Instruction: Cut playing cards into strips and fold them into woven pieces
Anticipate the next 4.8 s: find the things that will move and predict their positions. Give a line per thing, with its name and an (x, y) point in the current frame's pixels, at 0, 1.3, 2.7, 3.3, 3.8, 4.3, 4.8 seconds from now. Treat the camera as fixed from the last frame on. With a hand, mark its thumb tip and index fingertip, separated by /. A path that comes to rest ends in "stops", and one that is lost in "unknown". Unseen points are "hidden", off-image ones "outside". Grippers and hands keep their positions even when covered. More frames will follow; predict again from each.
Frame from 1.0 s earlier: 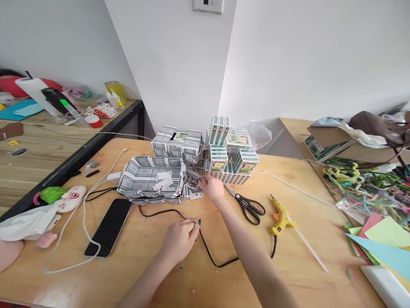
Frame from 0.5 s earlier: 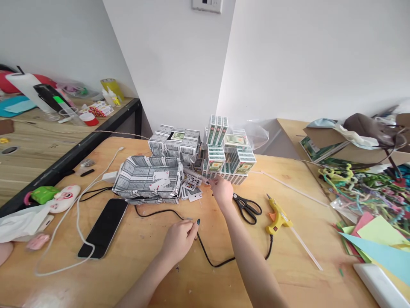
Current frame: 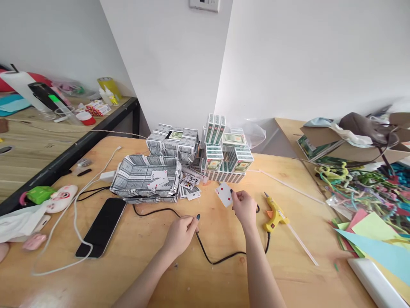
two of diamonds playing card: (224, 194) (208, 196) (213, 199) stops
left hand: (198, 219)/(196, 234) (211, 204)/(208, 190) (211, 197)/(213, 192) (211, 197)/(213, 195) stops
right hand: (233, 191)/(233, 199) (212, 206)/(214, 196) (218, 198)/(216, 198) (218, 198)/(216, 199) stops

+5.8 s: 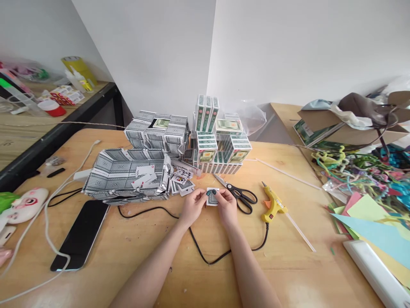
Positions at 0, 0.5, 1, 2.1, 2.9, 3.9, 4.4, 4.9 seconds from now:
left hand: (209, 195)/(209, 200) (208, 196)/(209, 199) (206, 193)/(206, 198) (207, 195)/(207, 200) (206, 193)/(204, 200) (207, 193)/(202, 201) stops
right hand: (217, 193)/(217, 193) (216, 193)/(217, 194) (216, 191)/(214, 194) (216, 192)/(214, 196) (210, 199)/(208, 200) stops

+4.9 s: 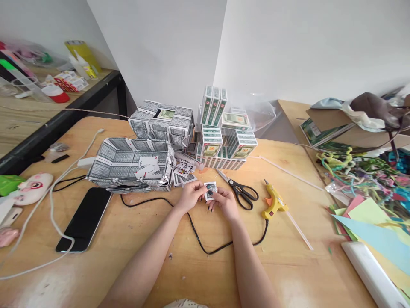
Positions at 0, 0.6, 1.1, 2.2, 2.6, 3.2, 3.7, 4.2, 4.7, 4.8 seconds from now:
left hand: (208, 187)/(203, 195) (208, 188)/(203, 195) (210, 188)/(204, 195) (213, 184)/(216, 186) (214, 185)/(218, 186) (214, 185)/(218, 186) (215, 186)/(219, 187) (210, 183)/(212, 182) stops
right hand: (211, 193)/(210, 197) (212, 192)/(211, 198) (214, 190)/(212, 198) (206, 191)/(206, 200) (207, 191)/(205, 200) (207, 192)/(205, 200) (207, 192)/(206, 200) (214, 188)/(208, 192) (218, 188)/(214, 187) (217, 189)/(213, 187)

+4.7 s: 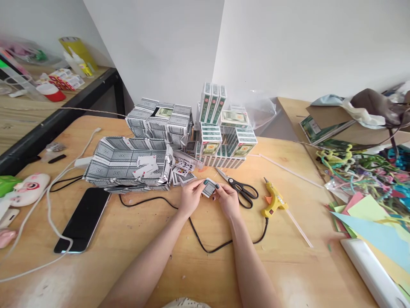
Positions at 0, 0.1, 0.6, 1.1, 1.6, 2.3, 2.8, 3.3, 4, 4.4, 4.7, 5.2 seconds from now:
left hand: (204, 184)/(208, 181) (205, 185)/(209, 179) (206, 185)/(210, 183) (204, 184)/(206, 187) (205, 186)/(207, 189) (207, 185)/(205, 188) (208, 186)/(209, 189) (206, 185)/(205, 190) (213, 197)/(211, 174) (212, 196)/(211, 174) (213, 198)/(213, 175) (207, 185)/(208, 190)
right hand: (217, 187)/(214, 185) (217, 187)/(213, 186) (216, 188)/(213, 190) (211, 194)/(209, 189) (207, 195)/(210, 195) (214, 187)/(213, 183) (215, 186)/(215, 188) (209, 189)/(211, 188) (217, 188)/(216, 192) stops

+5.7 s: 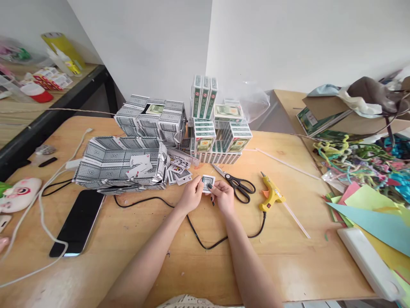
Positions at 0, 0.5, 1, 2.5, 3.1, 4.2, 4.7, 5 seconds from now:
left hand: (203, 182)/(205, 188) (205, 184)/(204, 192) (205, 186)/(204, 193) (201, 184)/(195, 193) (199, 182)/(195, 192) (207, 188)/(207, 173) (198, 182)/(204, 182) (200, 184)/(202, 184)
right hand: (210, 185)/(212, 189) (211, 184)/(215, 188) (213, 184)/(215, 187) (207, 189)/(209, 192) (207, 188)/(208, 190) (204, 191)/(205, 181) (216, 183)/(210, 185) (216, 184)/(212, 186)

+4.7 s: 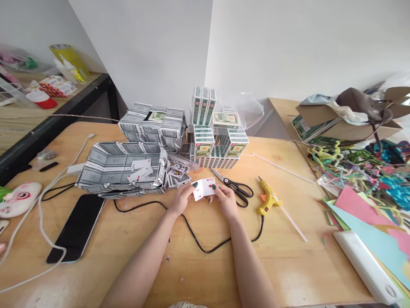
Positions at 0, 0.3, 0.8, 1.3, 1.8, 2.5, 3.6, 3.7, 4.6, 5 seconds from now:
black-handled scissors: (233, 187) (233, 187) (233, 187) (233, 187) (231, 186) (222, 226) (212, 219) (212, 219) stops
left hand: (197, 185)/(204, 186) (199, 188)/(201, 188) (203, 190)/(204, 192) (203, 188)/(203, 188) (203, 189)/(201, 192) (199, 184)/(197, 191) (201, 186)/(203, 188) (201, 186)/(203, 188) (201, 188)/(203, 192) (201, 187)/(202, 192)
right hand: (215, 187)/(209, 189) (215, 187)/(211, 189) (209, 192)/(208, 195) (228, 187)/(225, 188) (238, 195)/(241, 191) (224, 231)/(224, 242) (217, 222)/(209, 233) (217, 221)/(209, 233) (216, 222)/(205, 229) (217, 222)/(208, 231)

